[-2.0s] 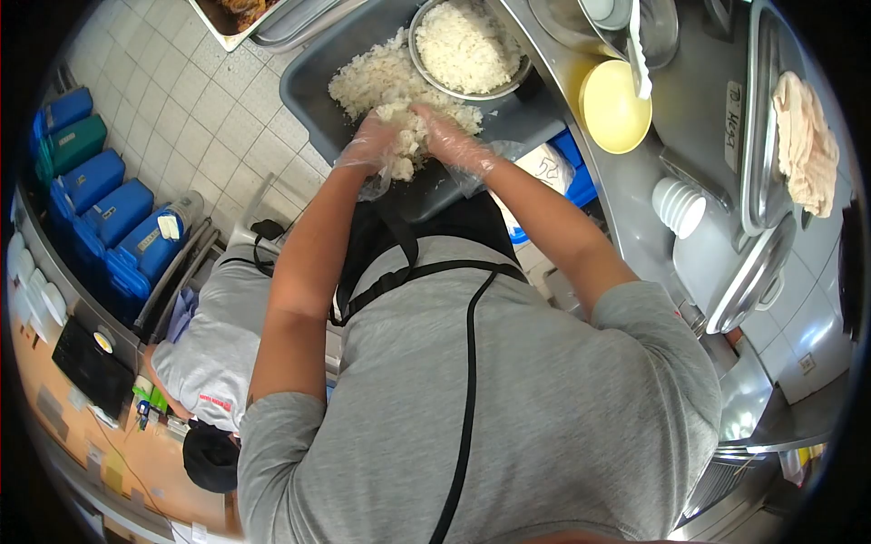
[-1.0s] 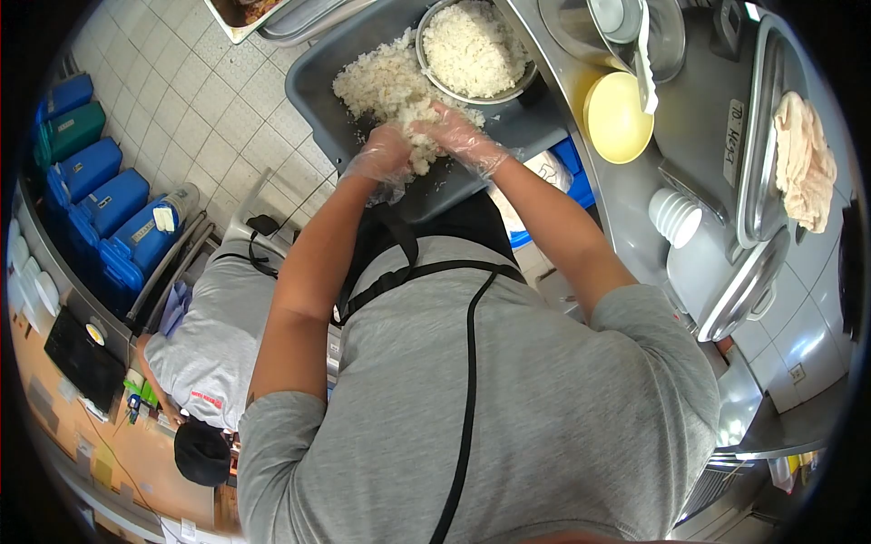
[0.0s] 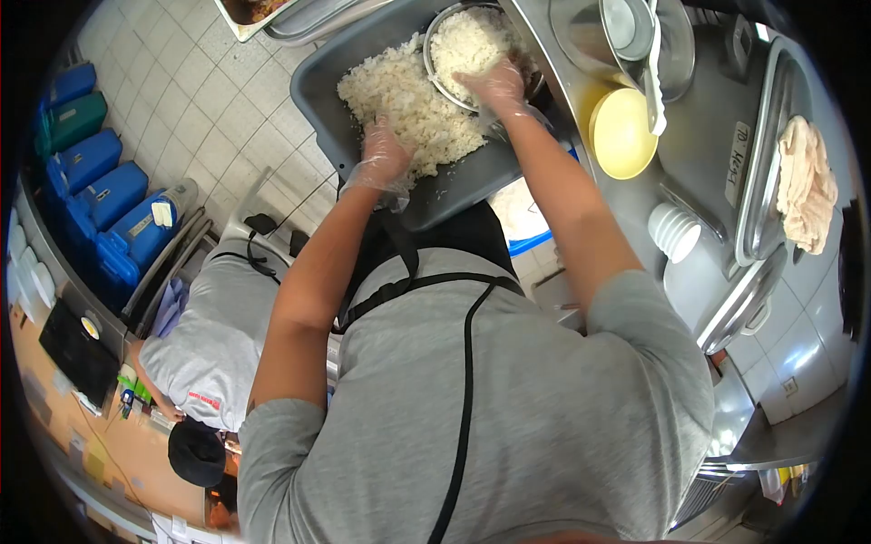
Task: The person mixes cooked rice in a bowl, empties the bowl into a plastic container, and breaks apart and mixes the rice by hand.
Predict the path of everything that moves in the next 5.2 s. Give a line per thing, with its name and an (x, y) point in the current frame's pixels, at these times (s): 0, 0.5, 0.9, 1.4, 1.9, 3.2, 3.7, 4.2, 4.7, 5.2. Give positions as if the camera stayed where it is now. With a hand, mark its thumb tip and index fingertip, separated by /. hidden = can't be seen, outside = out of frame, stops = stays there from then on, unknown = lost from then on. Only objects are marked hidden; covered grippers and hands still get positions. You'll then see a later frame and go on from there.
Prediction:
perforated metal bowl: (482, 57) (479, 58) (479, 57) (478, 57) (472, 78) (465, 79) (475, 82) (481, 87) (481, 91) (481, 95)
cooked white rice: (410, 109) (409, 108) (409, 108) (409, 108) (409, 108) (441, 114) (465, 116) (460, 117) (462, 111) (472, 118)
left hand: (412, 142)/(380, 112) (411, 139)/(385, 115) (410, 137)/(386, 114) (411, 140)/(389, 117) (409, 117)/(403, 114) (485, 103)/(443, 57) (466, 98)/(438, 50) (466, 119)/(456, 55) (460, 116)/(459, 50) (459, 121)/(460, 53)
right hand: (462, 73)/(500, 60) (496, 65)/(504, 75) (505, 70)/(528, 60) (518, 80)/(537, 78) (505, 109)/(508, 107) (461, 87)/(479, 76) (481, 76)/(487, 53) (464, 86)/(462, 73) (492, 105)/(497, 98) (460, 83)/(462, 76)

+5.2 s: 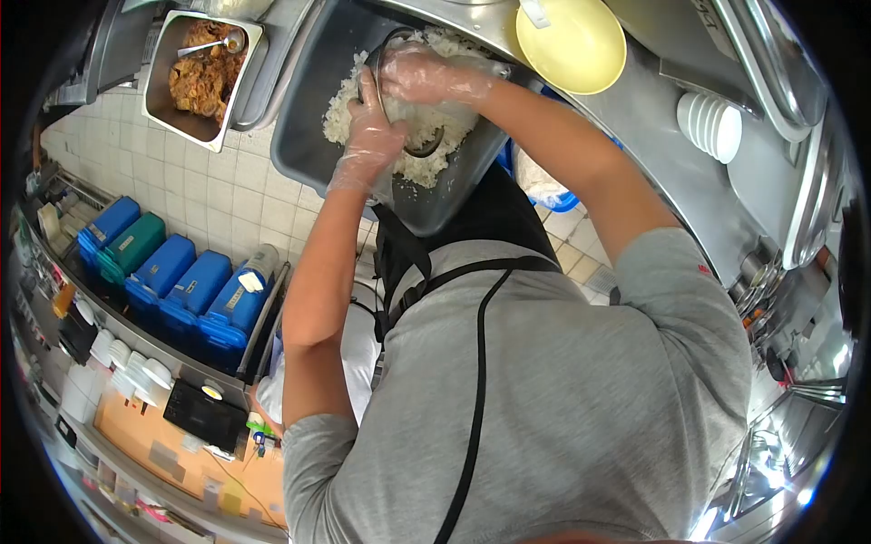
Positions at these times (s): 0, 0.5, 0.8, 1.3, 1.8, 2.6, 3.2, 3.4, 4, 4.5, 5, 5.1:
perforated metal bowl: (401, 91) (401, 95) (400, 95) (401, 94) (402, 97) (398, 94) (391, 89) (375, 93) (389, 110) (388, 142) (382, 152) (377, 143)
cooked white rice: (430, 106) (428, 95) (422, 102) (433, 92) (424, 105) (415, 94) (424, 90) (421, 98) (432, 92) (423, 96) (422, 103) (425, 89)
left hand: (401, 124)/(360, 68) (397, 130)/(358, 76) (391, 131)/(353, 78) (402, 126)/(358, 78) (406, 112)/(353, 91) (386, 118)/(343, 90) (375, 105)/(351, 97) (368, 103)/(331, 94) (358, 113)/(338, 107) (346, 126)/(340, 130) (332, 140)/(337, 145) (331, 153)/(334, 152)
right hand: (384, 89)/(387, 80) (395, 118)/(391, 103) (438, 97)/(426, 82) (390, 119)/(401, 98) (400, 96)/(386, 103) (405, 95)/(398, 98) (413, 112)/(391, 81) (418, 92)/(399, 62) (353, 97)/(378, 62) (370, 149)/(379, 130) (380, 115)/(367, 124) (405, 72)/(387, 84)

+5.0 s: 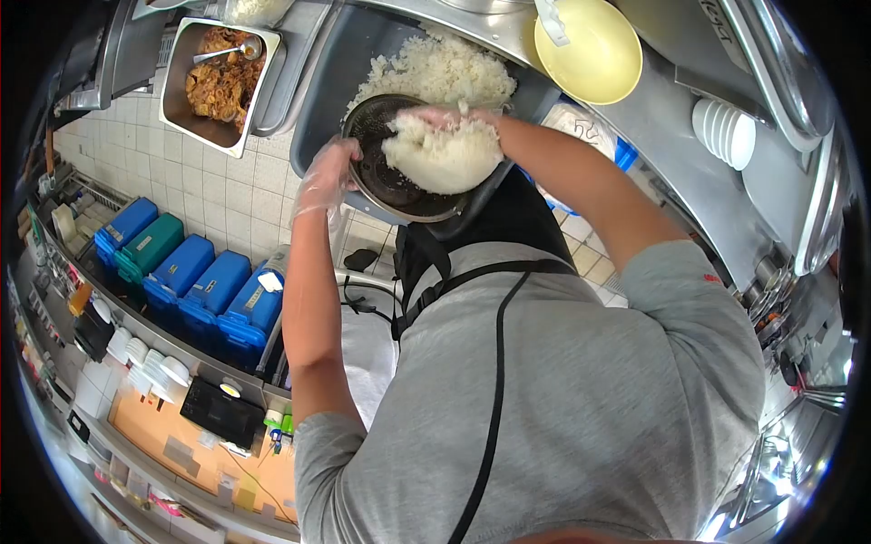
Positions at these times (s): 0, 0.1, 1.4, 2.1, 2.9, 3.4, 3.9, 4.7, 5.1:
perforated metal bowl: (403, 158) (398, 149) (393, 140) (384, 123) (396, 155) (408, 142) stops
cooked white rice: (442, 112) (446, 98) (453, 78) (453, 78) (426, 77) (430, 77) (452, 66) (456, 60) (455, 74)
left hand: (354, 148)/(359, 152) (353, 161)/(356, 159) (349, 163)/(326, 157) (336, 151)/(317, 141) (361, 181)/(339, 176) (386, 92)/(363, 74) (434, 77)/(416, 68) (460, 44)/(453, 43) (452, 46)/(449, 49)
right hand: (400, 123)/(388, 131) (425, 80)/(407, 92) (389, 135)/(374, 110) (390, 139)/(383, 123) (420, 70)/(391, 48) (459, 49)/(463, 45) (466, 77)/(469, 82) (443, 58)/(460, 61) (464, 44)/(449, 49)

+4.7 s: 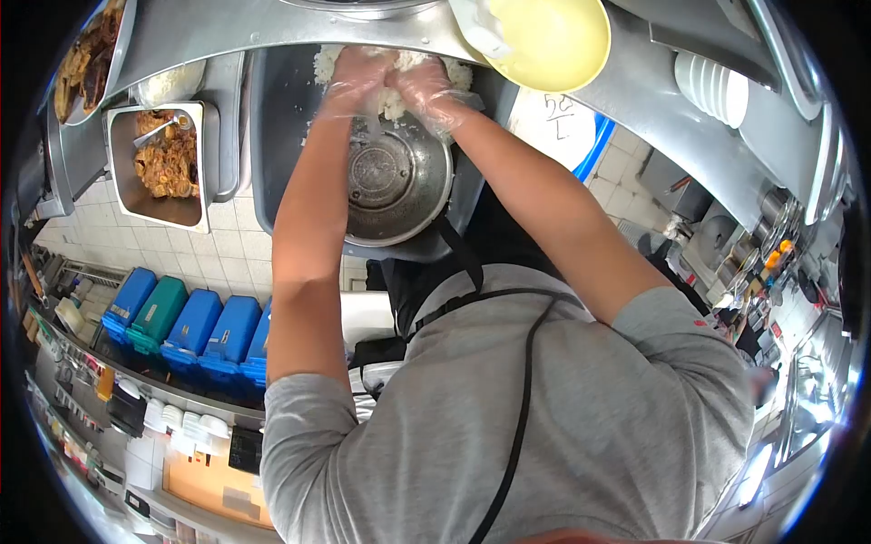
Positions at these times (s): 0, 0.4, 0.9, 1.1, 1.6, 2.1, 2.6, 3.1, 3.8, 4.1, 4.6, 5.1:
perforated metal bowl: (382, 178) (382, 178) (382, 178) (382, 178) (382, 178) (382, 178) (382, 178) (382, 178) (313, 160) (259, 196) (276, 163) (276, 163)
cooked white rice: (392, 75) (396, 90) (389, 87) (383, 87) (386, 86) (353, 97) (382, 81) (399, 72) (397, 90) (370, 124) (392, 109) (382, 119)
left hand: (393, 52)/(387, 51) (387, 54)/(386, 57) (369, 76)/(362, 75) (368, 74)/(363, 72) (397, 97)/(381, 79) (380, 135)/(345, 110) (411, 118)/(378, 115) (354, 100)/(322, 93) (279, 211)/(274, 210) (253, 232)/(239, 232) (327, 212)/(314, 209) (413, 173)/(386, 154)
right hand: (380, 72)/(400, 69) (399, 49)/(385, 59) (389, 73)/(392, 60) (387, 60)/(391, 61) (380, 71)/(401, 51) (383, 75)/(366, 49) (391, 44)/(397, 24) (427, 45)/(435, 18) (429, 91)/(439, 61) (418, 121)/(415, 59) (439, 84)/(436, 70) (419, 77)/(435, 71)

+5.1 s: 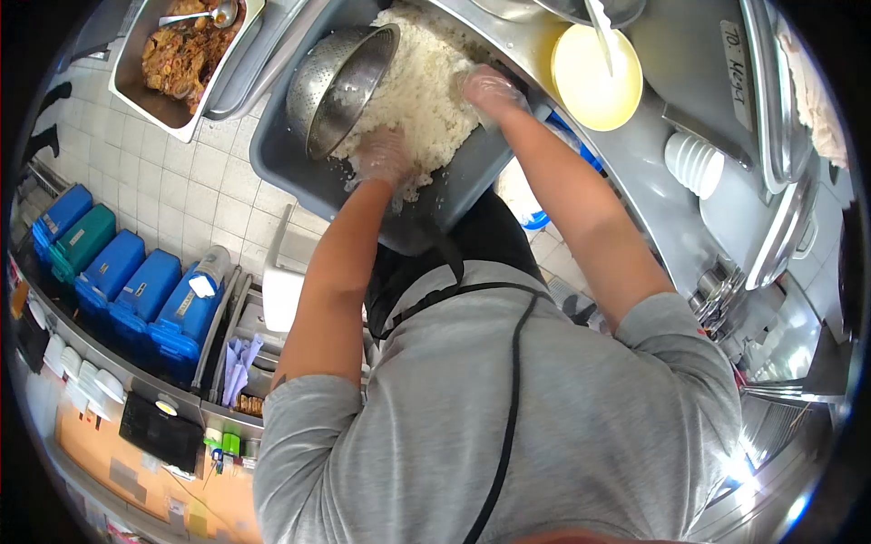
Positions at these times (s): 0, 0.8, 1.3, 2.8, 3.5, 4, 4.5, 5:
cooked white rice: (418, 98) (405, 114) (408, 111) (424, 103) (422, 118) (427, 124) (422, 124) (427, 118)
left hand: (413, 162)/(394, 135) (393, 152)/(389, 145) (375, 155)/(373, 155) (433, 74)/(399, 50) (444, 60)/(445, 59) (468, 43)/(458, 42) (455, 42)/(454, 43) (462, 63)/(453, 49)
right hand: (464, 77)/(474, 79) (416, 57)/(421, 43) (436, 99)/(429, 64) (475, 106)/(481, 98) (461, 63)/(452, 73) (461, 79)/(462, 60) (459, 67)/(464, 58) (463, 89)/(464, 87)

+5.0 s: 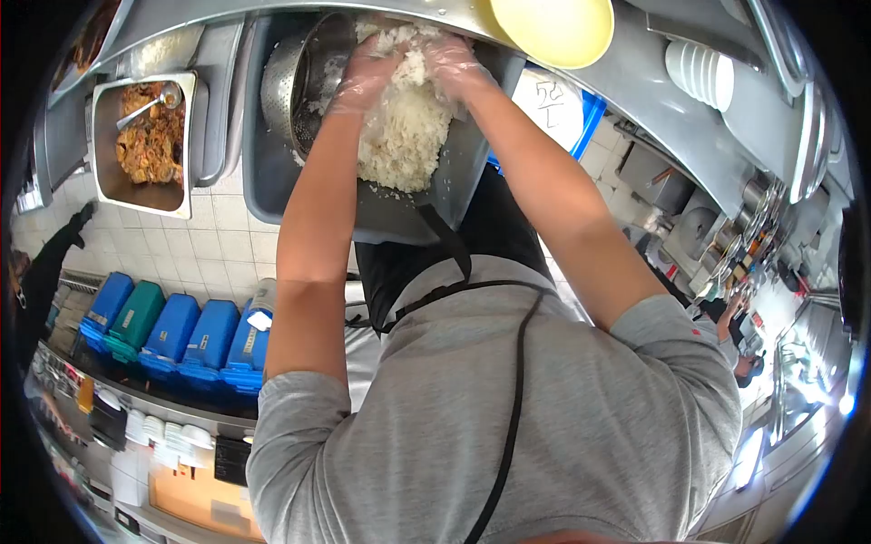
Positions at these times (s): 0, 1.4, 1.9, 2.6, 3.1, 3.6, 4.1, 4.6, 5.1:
cooked white rice: (406, 109) (380, 108) (378, 113) (387, 107) (375, 111) (379, 108) (381, 101) (375, 98) (376, 110)
left hand: (412, 45)/(398, 33) (368, 96)/(382, 102) (381, 105)/(395, 110) (378, 109)/(348, 111) (369, 95)/(401, 95) (381, 97)/(385, 122) (404, 110)/(384, 105) (421, 115)/(399, 88) (327, 141)/(300, 134)
right hand: (433, 65)/(433, 62) (378, 106)/(383, 89) (407, 112)/(418, 101) (444, 140)/(441, 122) (396, 137)/(383, 100) (406, 93)/(413, 85) (414, 45)/(411, 28) (439, 60)/(442, 57) (372, 71)/(368, 58)

